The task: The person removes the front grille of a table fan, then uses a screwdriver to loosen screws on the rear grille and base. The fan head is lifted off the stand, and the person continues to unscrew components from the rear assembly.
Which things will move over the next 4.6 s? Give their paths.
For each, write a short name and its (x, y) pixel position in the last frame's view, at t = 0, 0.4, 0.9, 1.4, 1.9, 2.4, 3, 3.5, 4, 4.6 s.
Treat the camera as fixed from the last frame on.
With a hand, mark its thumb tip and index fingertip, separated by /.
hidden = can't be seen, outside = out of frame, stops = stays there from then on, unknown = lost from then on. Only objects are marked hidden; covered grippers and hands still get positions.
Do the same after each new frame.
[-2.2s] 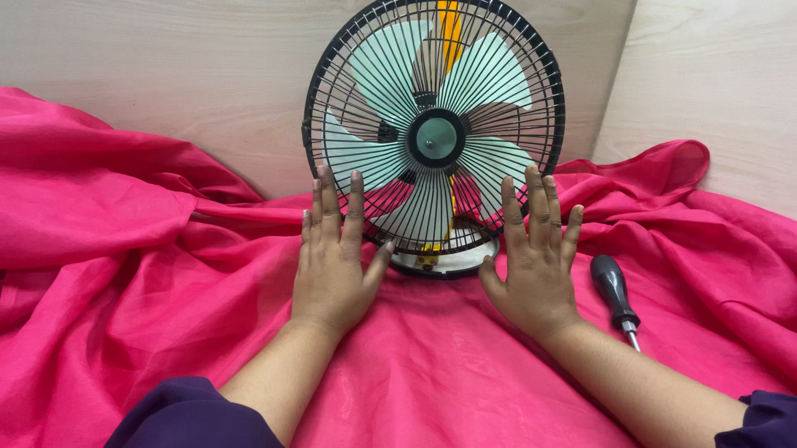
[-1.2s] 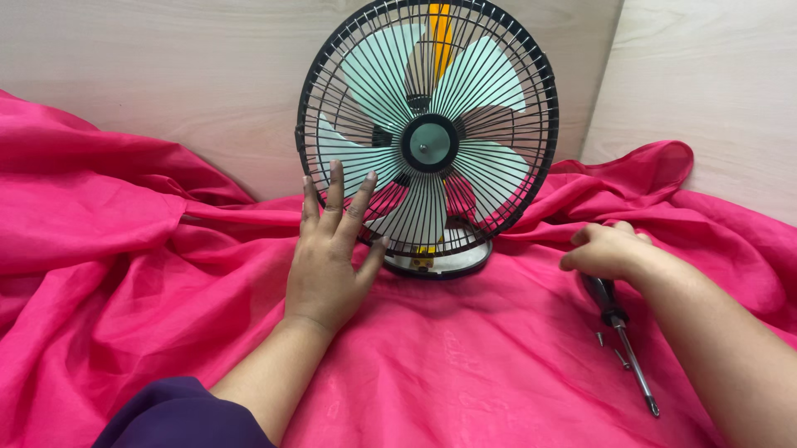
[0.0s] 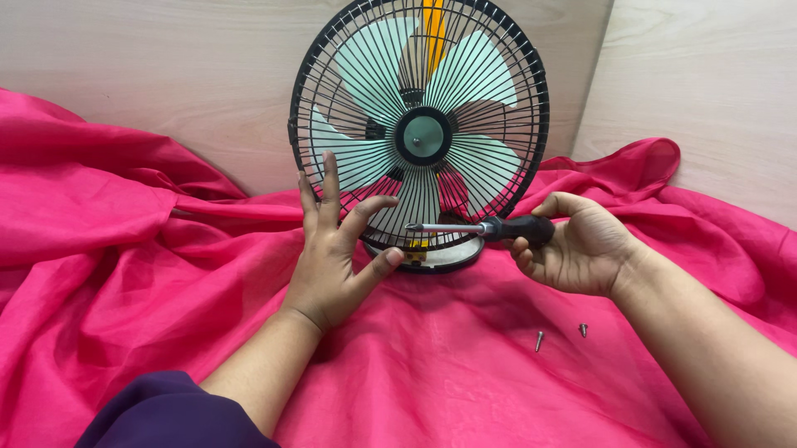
black-handled screwdriver: (488, 229) (422, 246) (447, 223) (486, 210) (532, 202) (488, 230) (492, 230) (498, 246) (481, 249) (481, 249)
black wire front grille: (423, 136) (423, 136) (423, 136) (415, 132) (418, 126) (431, 127) (434, 141) (440, 144) (457, 149) (449, 143)
table fan with mint blades: (420, 141) (420, 141) (420, 141) (398, 138) (401, 133) (415, 136) (417, 147) (425, 151) (439, 152) (434, 148)
left hand: (407, 256)/(395, 199) (393, 236)/(381, 192) (387, 237)/(347, 169) (361, 202)/(354, 188) (354, 189)/(350, 171) (359, 191)/(358, 174) (368, 206)/(365, 187) (381, 206)/(331, 174) (355, 189)/(334, 168) (294, 138)/(322, 147)
right hand: (535, 209)/(520, 227) (475, 245)/(466, 249) (456, 256)/(453, 245) (473, 239)/(465, 230) (519, 224)/(504, 221) (474, 255)/(475, 259) (493, 249)/(505, 221) (503, 241)/(513, 214) (485, 203)/(493, 195) (485, 205)/(513, 197)

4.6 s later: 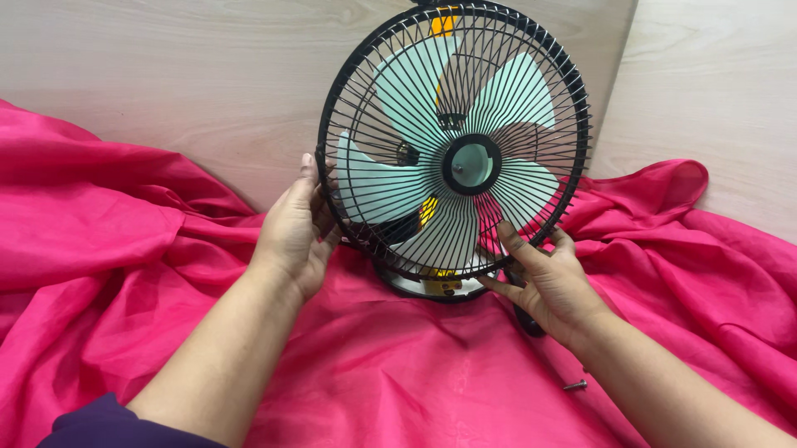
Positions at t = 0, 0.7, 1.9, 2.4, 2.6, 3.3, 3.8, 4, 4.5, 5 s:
left hand: (312, 157)/(339, 166) (317, 148)/(325, 160) (309, 155)/(313, 152) (323, 160)/(335, 178) (406, 228)/(353, 188) (403, 220)/(347, 187) (400, 218)/(344, 185) (400, 218)/(346, 187) (399, 219)/(350, 189) (400, 219)/(353, 189)
right hand: (506, 228)/(534, 218) (506, 232)/(537, 223) (510, 232)/(544, 221) (510, 232)/(548, 223) (509, 232)/(542, 221) (516, 258)/(541, 238) (514, 254)/(545, 245) (514, 257)/(549, 246) (512, 259)/(551, 250) (540, 202)/(549, 186)

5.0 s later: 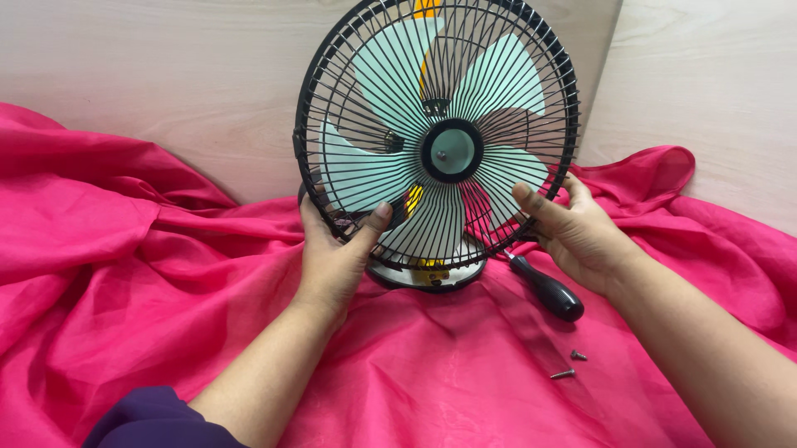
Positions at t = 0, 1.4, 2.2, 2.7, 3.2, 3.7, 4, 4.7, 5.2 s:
left hand: (384, 207)/(335, 177) (402, 274)/(387, 257) (354, 198)/(363, 203) (315, 113)/(338, 133) (304, 121)/(284, 106) (305, 103)/(303, 89) (300, 106)/(325, 122) outside (422, 4)/outside
right hand: (527, 187)/(537, 171) (515, 211)/(538, 200) (509, 212)/(536, 199) (508, 210)/(537, 199) (512, 210)/(539, 197) (512, 210)/(540, 196) (508, 210)/(540, 202) (505, 207)/(537, 201) (503, 206)/(540, 198)

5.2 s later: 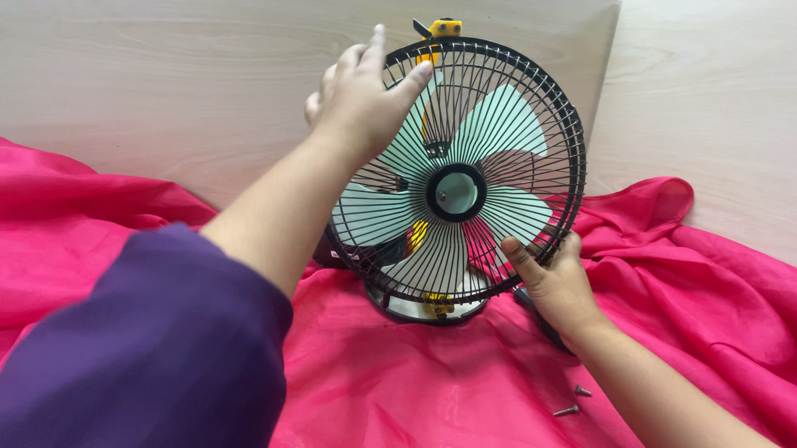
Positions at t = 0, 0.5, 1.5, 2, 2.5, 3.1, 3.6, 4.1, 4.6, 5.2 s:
black wire front grille: (456, 192) (465, 199) (527, 184) (505, 181) (534, 172) (578, 225) (580, 256) (580, 262) (576, 268) (582, 277)
table fan with mint blades: (443, 195) (452, 201) (446, 197) (449, 198) (450, 197) (450, 198) (451, 197) (458, 196) (464, 197) (429, 187)
left hand: (426, 67)/(374, 25) (394, 204)/(321, 196) (386, 210)/(375, 175) (383, 198)/(375, 184) (399, 201)/(381, 184) (385, 206)/(371, 186) (404, 244)/(322, 193) (410, 256)/(335, 227) (429, 265)/(412, 255) (391, 266)/(385, 248)
right hand: (507, 243)/(543, 234) (517, 250)/(561, 223) (607, 216)/(572, 225) (476, 334)/(582, 214) (500, 289)/(573, 209) (657, 256)/(645, 251) (641, 256)/(659, 250) (647, 273)/(696, 278) (599, 259)/(619, 226) (491, 316)/(511, 272)

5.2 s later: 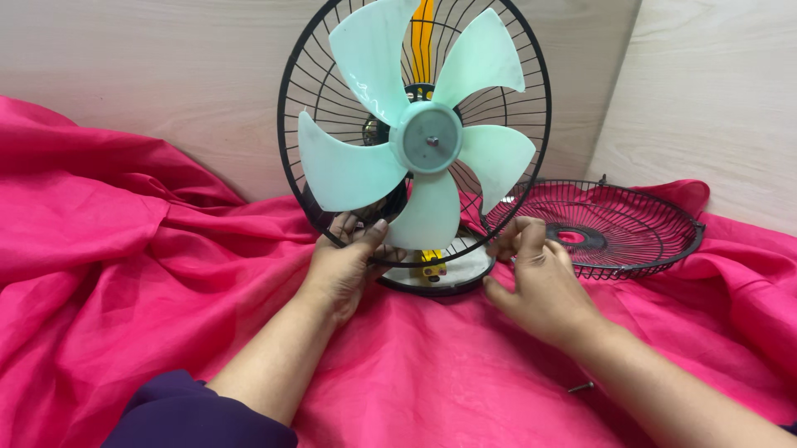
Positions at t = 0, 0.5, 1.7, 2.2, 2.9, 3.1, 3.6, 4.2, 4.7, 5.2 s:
black-handled screwdriver: (522, 266) (522, 266) (506, 251) (525, 316) (514, 335) (509, 334) (512, 335) (502, 336) (500, 330) (506, 321)
table fan with mint blades: (426, 139) (409, 141) (418, 154) (414, 150) (412, 145) stops
left hand: (385, 224)/(378, 206) (364, 227)/(358, 210) (401, 278)/(375, 227) (402, 262)/(371, 216) (398, 259)/(373, 217) stops
right hand: (487, 277)/(510, 232) (454, 309)/(455, 263) (525, 244)/(495, 255) (536, 298)/(549, 338) (526, 321)/(497, 338) (526, 320)/(504, 336) (524, 318)/(506, 337) (488, 320)/(473, 319) (484, 331)/(472, 304) (505, 297)/(491, 327)

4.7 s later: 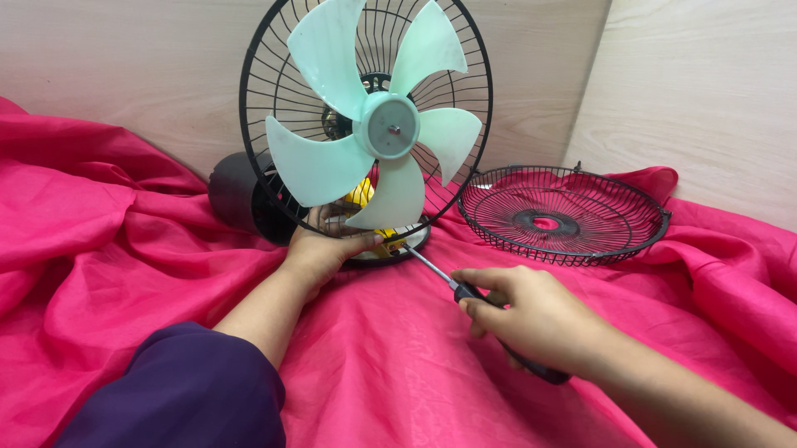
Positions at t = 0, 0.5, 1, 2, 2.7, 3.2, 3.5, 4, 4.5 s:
black-handled screwdriver: (473, 299) (478, 288) (473, 294) (476, 299) (479, 299) (489, 277) (481, 288) (486, 275) (481, 297)
right hand: (460, 302)/(449, 279) (478, 269)/(466, 297) (465, 312)/(457, 281) (474, 312)/(457, 275) (476, 323)/(457, 269) (511, 267)/(465, 283) (488, 292)/(465, 285) (506, 273)/(475, 288) (477, 315)/(459, 279)

